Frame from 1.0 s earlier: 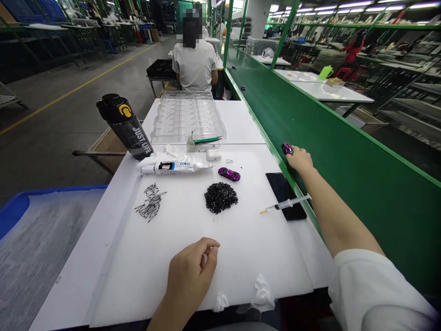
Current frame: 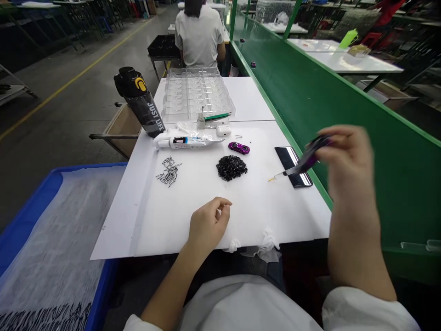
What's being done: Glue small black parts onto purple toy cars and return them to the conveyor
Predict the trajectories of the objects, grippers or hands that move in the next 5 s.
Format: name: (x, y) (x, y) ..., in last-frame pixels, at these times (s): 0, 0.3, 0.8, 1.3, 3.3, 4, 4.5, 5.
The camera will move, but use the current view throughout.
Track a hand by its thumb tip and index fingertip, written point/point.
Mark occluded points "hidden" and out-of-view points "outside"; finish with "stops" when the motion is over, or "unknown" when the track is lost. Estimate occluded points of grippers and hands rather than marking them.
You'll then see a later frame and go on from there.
purple toy car: (314, 152) (235, 214) (233, 213) (226, 205) stops
glue syringe: (289, 172) (289, 172) (294, 169) (282, 203) (274, 212) (271, 213) (268, 206) (281, 170)
left hand: (225, 206)/(230, 206) (230, 218)/(231, 200) (229, 220)/(233, 208) (230, 212)/(229, 208) stops
right hand: (309, 151)/(313, 136) (245, 200)/(252, 207) (293, 156)/(284, 170) (288, 200)/(275, 213) (277, 213)/(281, 226) (268, 212)/(272, 222) (275, 186)/(258, 210) (269, 170)/(259, 171)

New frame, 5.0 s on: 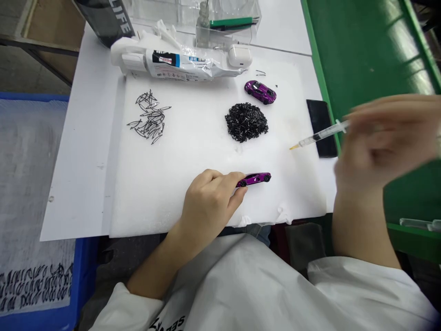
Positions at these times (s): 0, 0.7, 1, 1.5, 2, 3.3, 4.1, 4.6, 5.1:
purple toy car: (253, 179) (253, 180) (254, 179) (253, 179) (254, 179) (253, 180) (249, 189) stops
glue syringe: (332, 131) (340, 127) stops
tiny black plastic part: hidden (267, 134) (264, 149) (262, 158) (248, 185) hidden hidden hidden hidden
thin black window trim: hidden hidden hidden hidden hidden hidden (153, 107) (200, 180) (251, 258)
crumpled white tissue: (244, 221) (244, 221) (244, 221) (244, 221) (244, 221) (244, 221) (239, 215) (237, 213) (240, 227)
left hand: (239, 185)/(242, 178) (240, 185)/(243, 179) (240, 185)/(241, 179) (241, 186)/(242, 180) (242, 186)/(243, 179) (242, 188)/(242, 180) (221, 247)/(222, 250) (228, 224)/(227, 218) unknown
right hand: (318, 128)/(292, 130) (267, 141)/(268, 147) (272, 149)/(267, 150) (266, 157)/(265, 161) (253, 183)/(253, 185) (278, 180)/(274, 183) (168, 106)/(157, 108) (285, 226)/(278, 224) (257, 255)/(255, 255)

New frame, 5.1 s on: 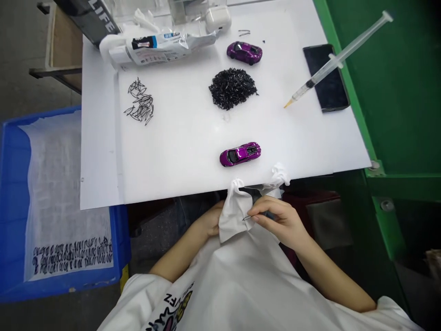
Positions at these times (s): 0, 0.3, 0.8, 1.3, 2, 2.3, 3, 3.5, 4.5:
thin black window trim: (247, 218) (248, 212) (262, 191) (284, 159) (243, 145) (243, 145) (242, 150) hidden hidden
crumpled white tissue: (240, 196) (240, 205) (239, 204) (233, 185) stops
right hand: (253, 216)/(249, 214) (253, 211)/(248, 209) (252, 209)/(250, 210) (293, 160)/(295, 159) (251, 141)/(251, 141) (252, 140)/(251, 140) (268, 123)/(254, 134) (263, 132)/(252, 141) (254, 159)/(240, 143)

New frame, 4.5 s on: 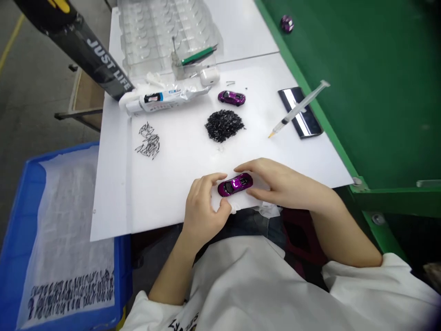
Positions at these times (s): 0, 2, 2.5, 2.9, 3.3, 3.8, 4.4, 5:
purple toy car: (287, 24) (287, 24) (287, 24) (287, 24) (292, 35) (310, 58) (232, 189) (228, 178)
glue syringe: (298, 109) (298, 109) (298, 109) (298, 109) (298, 109) (298, 109) (298, 109) (324, 99)
right hand: (248, 185)/(234, 172) (341, 60)/(332, 65) unknown

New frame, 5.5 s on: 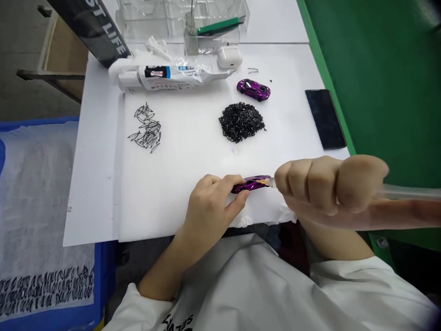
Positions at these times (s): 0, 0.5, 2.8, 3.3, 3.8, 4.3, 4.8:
glue syringe: (351, 188) (340, 197) (333, 204) (343, 166) (350, 138) (360, 136) (360, 136)

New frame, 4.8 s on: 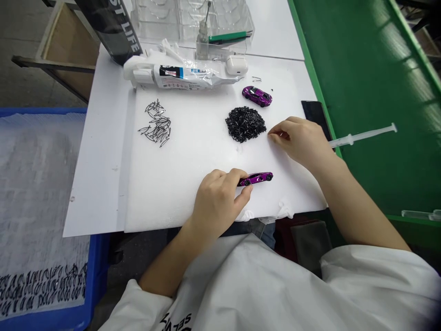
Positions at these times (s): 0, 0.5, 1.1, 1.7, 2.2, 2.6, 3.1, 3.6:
purple toy car: (256, 178) (254, 179) (255, 179) (252, 179) (256, 180) (258, 183) (251, 189) (251, 189)
tiny black plastic part: (269, 134) (257, 181) (250, 184) (249, 182) hidden hidden hidden hidden
left hand: (246, 185)/(246, 180) (248, 185)/(246, 179) (244, 184)/(246, 178) (243, 183)/(245, 179) (244, 186)/(246, 179) (243, 192)/(246, 187) (240, 253)/(247, 255) (232, 223)/(225, 211)
right hand: (274, 134)/(269, 137) (262, 182)/(261, 185) (256, 184)/(254, 184) (255, 183)/(255, 186) (252, 149)/(249, 153) (176, 132)/(171, 128) (169, 129)/(165, 121) (168, 125)/(171, 122)

